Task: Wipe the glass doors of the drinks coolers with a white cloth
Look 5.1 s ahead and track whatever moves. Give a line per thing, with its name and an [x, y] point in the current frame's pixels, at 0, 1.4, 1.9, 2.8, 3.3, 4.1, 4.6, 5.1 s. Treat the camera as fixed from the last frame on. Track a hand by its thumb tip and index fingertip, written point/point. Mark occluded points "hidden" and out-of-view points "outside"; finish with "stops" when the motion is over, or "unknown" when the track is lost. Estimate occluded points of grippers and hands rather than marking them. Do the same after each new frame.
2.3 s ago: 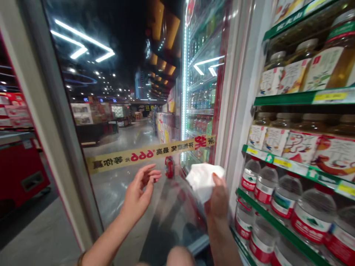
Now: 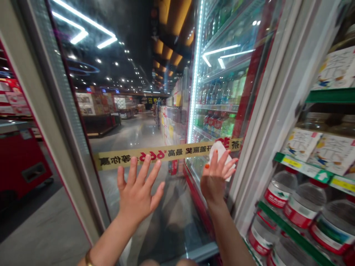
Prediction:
white cloth: [220, 157] [213, 147] [199, 153] [213, 157] [214, 144] [191, 185] [219, 167] [226, 156]
left hand: [161, 180]/[159, 162] [145, 187]/[136, 171] [141, 189]/[127, 173] [156, 188]/[141, 170] [150, 189]/[135, 173] [141, 188]/[133, 176] stops
right hand: [200, 166]/[205, 149] [191, 159]/[196, 142] [178, 165]/[176, 150] [187, 165]/[192, 149] [192, 157]/[194, 141] [181, 190]/[179, 177] [200, 176]/[200, 161] [205, 169]/[211, 153]

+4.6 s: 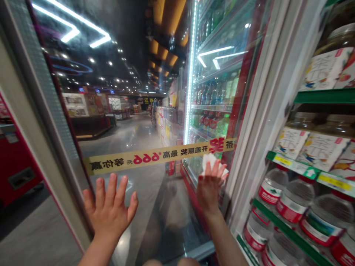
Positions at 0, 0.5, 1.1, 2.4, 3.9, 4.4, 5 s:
white cloth: [214, 167] [220, 156] [189, 168] [205, 159] [190, 167] [201, 142] [194, 120]
left hand: [134, 190]/[125, 179] [133, 192]/[124, 180] [155, 180]/[154, 165] [155, 181]/[155, 166] [152, 180]/[136, 165] [146, 176]/[135, 159] [145, 154]/[132, 135]
right hand: [195, 177]/[195, 161] [200, 169]/[205, 153] [184, 178]/[184, 164] [189, 171]/[193, 155] [175, 174]/[172, 161] [178, 155]/[176, 138] [178, 138]/[180, 118]

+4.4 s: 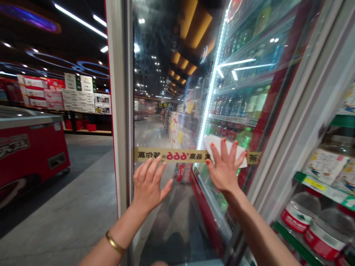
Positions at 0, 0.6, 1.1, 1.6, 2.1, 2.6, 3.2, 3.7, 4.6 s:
white cloth: [225, 151] [221, 130] [224, 132] [210, 140] [199, 139] [199, 141] [221, 124] [203, 122] [242, 161]
left hand: [171, 175]/[166, 157] [172, 154]/[168, 136] [169, 153]/[166, 136] [170, 153]/[167, 135] [171, 154]/[167, 136] [166, 157]/[160, 139] [170, 162]/[159, 142] [171, 175]/[153, 147] [179, 156]/[179, 139]
right hand: [199, 160]/[201, 144] [203, 144]/[208, 126] [209, 144]/[213, 128] [199, 153]/[201, 136] [191, 150]/[190, 133] [187, 150]/[181, 134] [199, 134]/[206, 113] [180, 139]/[172, 125] [214, 163]/[218, 148]

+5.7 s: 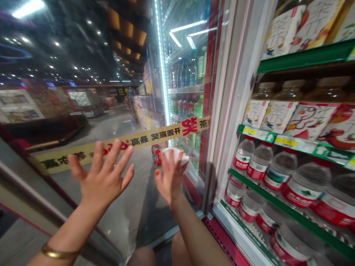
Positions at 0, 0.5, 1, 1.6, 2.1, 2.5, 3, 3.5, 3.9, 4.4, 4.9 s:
white cloth: [175, 157] [164, 182] [174, 191] [203, 190] [200, 190] [159, 195] [170, 181] [191, 156] [176, 158] [178, 143] [171, 108]
glass cooler door with yellow banner: [136, 107] [134, 112] [134, 110] [134, 112] [133, 112] [132, 111] [135, 112] [135, 110] [135, 108] [134, 108] [127, 106]
left hand: [133, 168]/[129, 151] [137, 179]/[139, 166] [140, 178]/[141, 165] [140, 178]/[141, 165] [139, 179]/[141, 165] [139, 181]/[137, 165] [142, 176]/[143, 163] [145, 176]/[143, 162] [145, 176]/[143, 162] [131, 173]/[113, 160] [127, 174]/[107, 162]
right hand: [162, 173]/[165, 158] [160, 188]/[159, 176] [163, 198]/[162, 186] [188, 194]/[198, 182] [188, 190]/[200, 186] [158, 200]/[166, 186] [169, 184]/[170, 172] [178, 165]/[181, 149] [168, 166]/[165, 151] [162, 157]/[163, 139] [154, 129]/[154, 107]

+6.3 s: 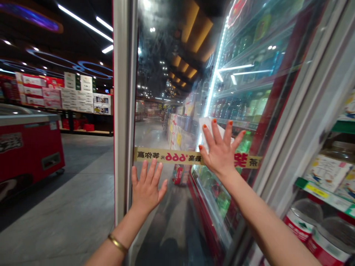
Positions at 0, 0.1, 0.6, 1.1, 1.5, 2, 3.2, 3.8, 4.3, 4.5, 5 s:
white cloth: [214, 133] [185, 146] [195, 149] [202, 157] [200, 159] [199, 160] [239, 138] [227, 145] [239, 163] [196, 189] [207, 187]
glass cooler door with yellow banner: [190, 126] [190, 126] [190, 126] [189, 126] [190, 127] [190, 126] [190, 133] [192, 132] [192, 130] stops
left hand: [166, 179]/[161, 165] [166, 179]/[161, 164] [165, 179]/[160, 164] [164, 178]/[159, 164] [163, 178]/[160, 164] [163, 178]/[160, 164] [164, 178]/[160, 159] [163, 179]/[160, 163] [163, 178]/[159, 163] [164, 177]/[165, 163] [169, 178]/[176, 165]
right hand: [196, 147]/[200, 129] [178, 161]/[174, 144] [183, 159]/[186, 139] [191, 166]/[195, 147] [191, 168]/[188, 151] [186, 171]/[189, 150] [224, 149]/[240, 132] [209, 162]/[223, 147] [219, 174]/[236, 161] [192, 195]/[193, 178] [201, 192]/[209, 176]

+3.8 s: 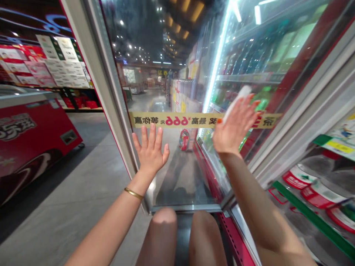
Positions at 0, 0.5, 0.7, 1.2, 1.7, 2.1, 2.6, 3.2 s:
white cloth: [239, 103] [251, 123] [200, 152] [212, 150] [209, 163] [197, 162] [202, 165] [226, 184]
left hand: [167, 145]/[161, 129] [167, 144]/[159, 129] [168, 143]/[166, 129] [173, 144]/[179, 130] [173, 144]/[178, 129] [173, 144]/[176, 128] [178, 148]/[177, 130] [178, 149]/[176, 130]
right hand: [216, 125]/[234, 106] [226, 137]/[247, 121] [197, 157]/[198, 143] [205, 154]/[214, 140] [200, 165]/[211, 155] [191, 166]/[198, 154] [193, 169]/[203, 158] [212, 181]/[231, 182]

